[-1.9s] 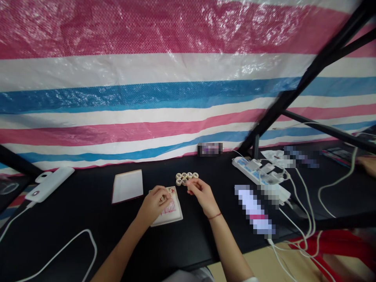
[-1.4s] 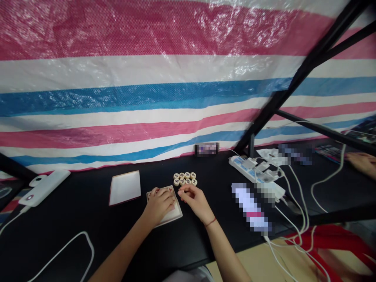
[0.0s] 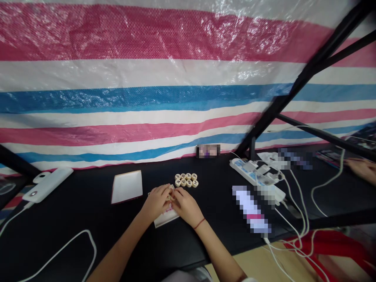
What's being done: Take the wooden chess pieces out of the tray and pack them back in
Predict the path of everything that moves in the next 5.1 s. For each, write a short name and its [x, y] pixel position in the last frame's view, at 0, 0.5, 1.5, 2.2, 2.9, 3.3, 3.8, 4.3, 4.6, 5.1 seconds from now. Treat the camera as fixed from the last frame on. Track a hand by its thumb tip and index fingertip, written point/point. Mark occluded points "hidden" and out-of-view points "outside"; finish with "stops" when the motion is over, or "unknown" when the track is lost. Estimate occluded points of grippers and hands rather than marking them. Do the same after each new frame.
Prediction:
round wooden chess piece: [178, 176] [178, 176] hidden [155, 198] [154, 204] [154, 205] [154, 206] [154, 207] [155, 208] [154, 204]
left hand: [167, 200]/[172, 190] [167, 199]/[173, 190] [159, 219]/[162, 200] [156, 207]/[156, 195] [155, 207]/[157, 205] [157, 210]/[158, 211] [155, 209]/[157, 211] [149, 205]/[151, 204] [146, 207]/[148, 202] [148, 209]/[151, 204]
right hand: [175, 201]/[171, 199] [175, 200]/[171, 197] [175, 176]/[175, 174] [155, 199]/[155, 196] [165, 197]/[167, 196] [166, 197]/[168, 197] [165, 200]/[166, 199] [167, 209]/[160, 204] [160, 213]/[154, 210] [157, 210]/[155, 205]

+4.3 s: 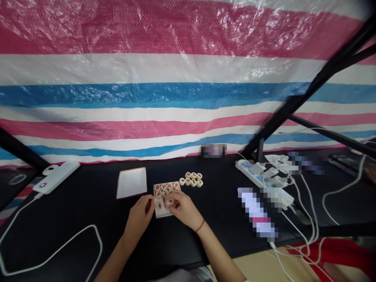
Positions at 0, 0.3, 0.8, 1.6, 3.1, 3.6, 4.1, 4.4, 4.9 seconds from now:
round wooden chess piece: [188, 175] [188, 175] [188, 175] [187, 172] [167, 197] stops
round wooden chess piece: [194, 175] [194, 175] [194, 175] [194, 175] [194, 175] [194, 175] [193, 174] [192, 174] [175, 185]
left hand: [153, 202]/[156, 201] [150, 204]/[153, 199] [153, 205]/[155, 201] [152, 203]/[154, 198] [168, 206]/[168, 207] [160, 205]/[167, 186] [166, 206]/[172, 185] [171, 204]/[173, 186] [171, 192]/[173, 179]
right hand: [171, 207]/[164, 201] [164, 210]/[159, 207] [161, 207]/[159, 202] [183, 173]/[184, 172] [176, 197]/[177, 193] [170, 205]/[166, 205] [184, 178]/[182, 177] [191, 176]/[189, 174] [176, 184]/[174, 181]

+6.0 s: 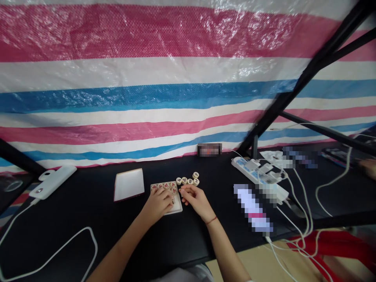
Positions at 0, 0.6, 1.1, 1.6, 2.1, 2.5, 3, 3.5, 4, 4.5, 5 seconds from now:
round wooden chess piece: [196, 175] [196, 175] [196, 175] [195, 172] [182, 197] [176, 200] stops
round wooden chess piece: [179, 181] [179, 181] [179, 181] [179, 181] [179, 181] [179, 181] [179, 181] [179, 181] [178, 181] [171, 185] [164, 197]
left hand: [172, 204]/[172, 204] [165, 205]/[167, 185] [169, 206]/[170, 184] [174, 202]/[178, 192] [169, 204]/[173, 188] [171, 205]/[173, 185] [174, 203]/[174, 184] [172, 203]/[172, 185] [170, 203]/[171, 183] [154, 203]/[155, 190] [153, 209]/[153, 205]
right hand: [181, 191]/[181, 189] [174, 203]/[172, 200] [185, 188]/[182, 185] [194, 174]/[193, 172] [182, 200]/[177, 195] [177, 203]/[172, 200] [179, 204]/[172, 201] [178, 201]/[173, 199] [186, 187]/[176, 179] [170, 188]/[168, 183] [162, 202]/[162, 196]

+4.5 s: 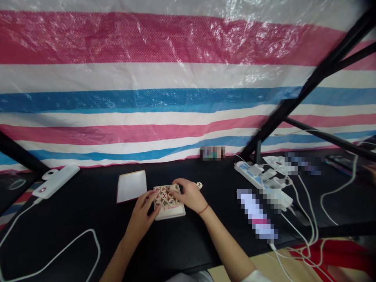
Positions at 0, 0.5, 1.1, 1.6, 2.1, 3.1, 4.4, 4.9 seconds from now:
round wooden chess piece: [175, 188] [168, 200] [175, 199] [167, 213] [161, 214] [160, 214] [158, 210] hidden
round wooden chess piece: [187, 184] [187, 184] [187, 184] [187, 184] [187, 184] [187, 184] [179, 194] [177, 200]
left hand: [157, 206]/[159, 193] [156, 212]/[157, 208] [159, 215]/[161, 215] [158, 218]/[160, 215] [156, 218]/[160, 213] [158, 218]/[162, 212] [158, 208]/[158, 207] [167, 215]/[170, 214]
right hand: [174, 192]/[172, 186] [166, 205]/[165, 199] [173, 203]/[173, 198] [164, 219]/[161, 211] [161, 215]/[159, 215] [168, 208]/[165, 208] [177, 195]/[176, 193] [176, 202]/[175, 199]

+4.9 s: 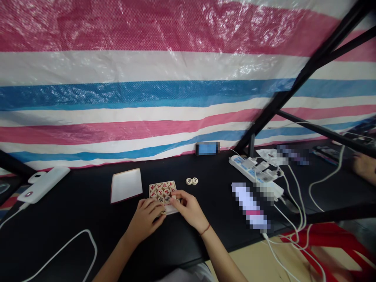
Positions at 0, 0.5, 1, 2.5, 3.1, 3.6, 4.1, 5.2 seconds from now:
round wooden chess piece: [173, 197] [173, 200] [170, 207] hidden hidden hidden hidden hidden
round wooden chess piece: [189, 181] [189, 181] [189, 181] [183, 188] [174, 195] [173, 202] [173, 209] hidden
left hand: [163, 213]/[165, 211] [163, 212]/[166, 211] [160, 214]/[161, 210] [166, 212]/[170, 207] [163, 203]/[165, 197] [171, 210]/[172, 210] [165, 213]/[169, 210] [174, 212]/[173, 208]
right hand: [171, 200]/[171, 197] [170, 202]/[170, 198] [169, 212]/[164, 205] [181, 190]/[178, 186] [175, 197]/[176, 194] [181, 197]/[181, 194] [173, 212]/[169, 207] [192, 185]/[188, 177]

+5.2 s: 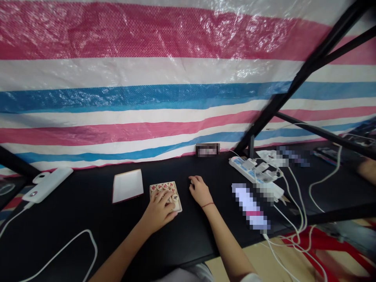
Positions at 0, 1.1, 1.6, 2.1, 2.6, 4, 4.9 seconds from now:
yellow box lid with white inside: [128, 186] [128, 186] [128, 186] [128, 186] [128, 186] [162, 196] [157, 183]
square chess box tray: [166, 199] [166, 199] [166, 199] [166, 199] [164, 195] [162, 200] [157, 188]
round wooden chess piece: [193, 182] [187, 191] [180, 203] [176, 206] [173, 201] hidden hidden
left hand: [175, 212]/[174, 208] [180, 209]/[178, 209] [171, 211]/[174, 201] [165, 213]/[168, 198] [157, 204]/[159, 190] [150, 204]/[150, 202] [145, 188]/[145, 181]
right hand: [193, 185]/[189, 178] [184, 191]/[184, 189] [180, 207]/[176, 201] [178, 210]/[173, 205] [176, 204]/[172, 200] [176, 197]/[174, 188] [168, 181]/[167, 176]

